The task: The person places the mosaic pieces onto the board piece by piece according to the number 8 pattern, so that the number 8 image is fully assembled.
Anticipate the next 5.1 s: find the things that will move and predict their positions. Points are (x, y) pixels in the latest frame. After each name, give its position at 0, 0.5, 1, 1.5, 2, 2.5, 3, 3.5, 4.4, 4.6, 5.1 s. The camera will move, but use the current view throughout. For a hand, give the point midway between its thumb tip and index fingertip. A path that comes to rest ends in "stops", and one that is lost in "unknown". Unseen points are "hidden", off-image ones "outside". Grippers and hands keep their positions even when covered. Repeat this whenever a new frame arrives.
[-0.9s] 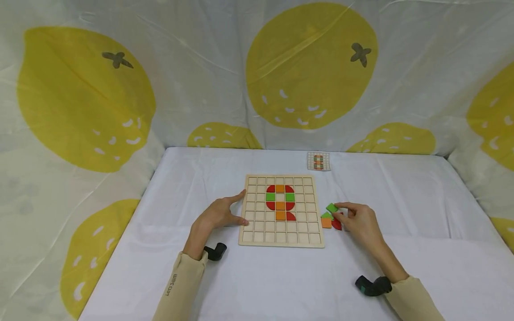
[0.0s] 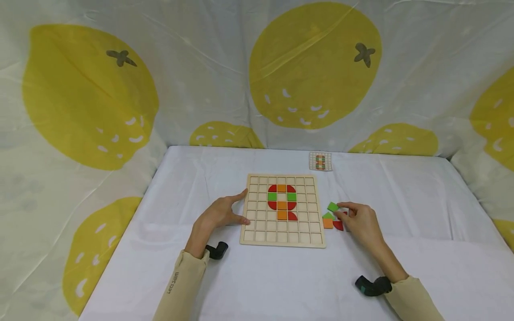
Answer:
green square tile: (333, 208) (312, 213) (297, 220) (294, 226) stops
right hand: (332, 210) (309, 215) (295, 224) (291, 228) (291, 228) (306, 221) (331, 218) (341, 217) (342, 215) (343, 212) (347, 216)

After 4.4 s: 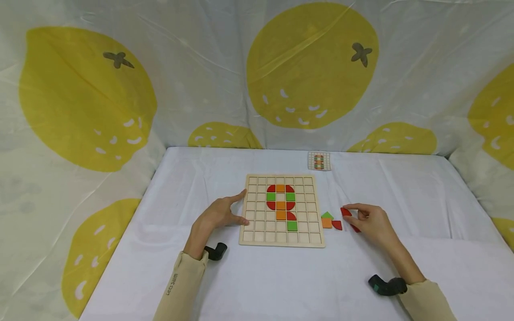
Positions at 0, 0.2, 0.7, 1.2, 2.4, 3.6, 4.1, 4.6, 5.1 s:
red quarter-circle tile: (345, 212) (345, 211) (348, 214) (347, 213) (342, 213) (299, 232) (294, 235) stops
right hand: (340, 214) (341, 212) (346, 216) (346, 215) (337, 215) (293, 235) (288, 239) stops

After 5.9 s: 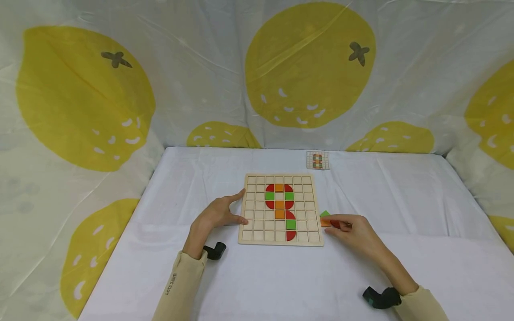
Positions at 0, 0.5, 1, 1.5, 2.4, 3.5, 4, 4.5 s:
orange square tile: (325, 223) (325, 222) (327, 223) (325, 222) (290, 232) (281, 235) stops
right hand: (320, 227) (322, 224) (324, 227) (323, 224) (286, 235) (277, 239) stops

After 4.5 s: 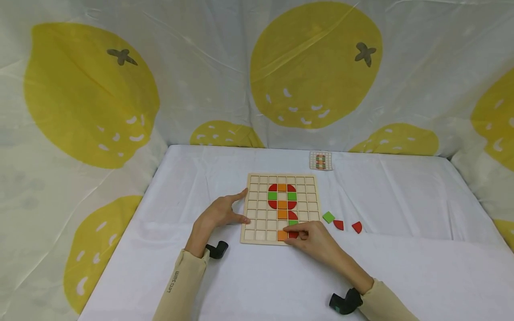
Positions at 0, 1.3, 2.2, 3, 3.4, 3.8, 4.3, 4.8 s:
right hand: (279, 238) (325, 220) (328, 218) (334, 222) (337, 225) (341, 224) (340, 228) (337, 228)

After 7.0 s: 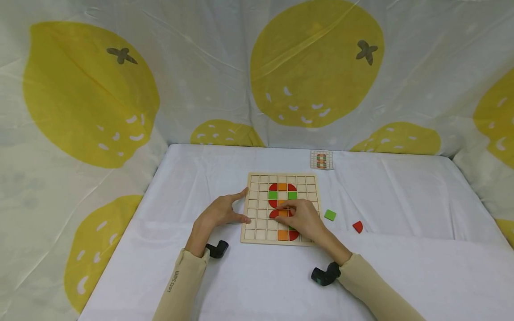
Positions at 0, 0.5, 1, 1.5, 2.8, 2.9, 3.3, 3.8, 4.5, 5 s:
green square tile: (330, 215) (330, 215) (330, 215) (330, 215) (331, 214) (331, 214) (330, 213) (310, 217) (278, 222) (273, 224)
right hand: (270, 215) (269, 214) (273, 214) (308, 215) (330, 216) (330, 215) (329, 216) (307, 220) (274, 225) (269, 227)

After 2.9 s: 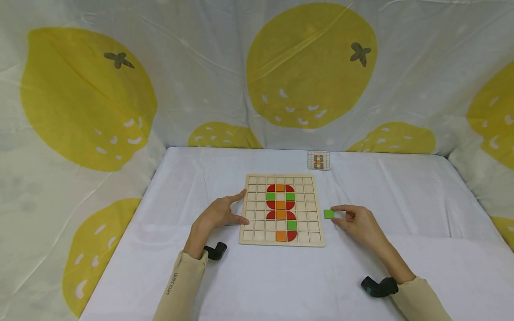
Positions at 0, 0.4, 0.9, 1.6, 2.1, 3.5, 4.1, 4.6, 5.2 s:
green square tile: (328, 214) (327, 213) (307, 218) (276, 222) (271, 225) stops
right hand: (327, 215) (326, 216) (305, 220) (272, 225) (267, 228) (284, 225) (327, 223) (348, 227) (348, 226)

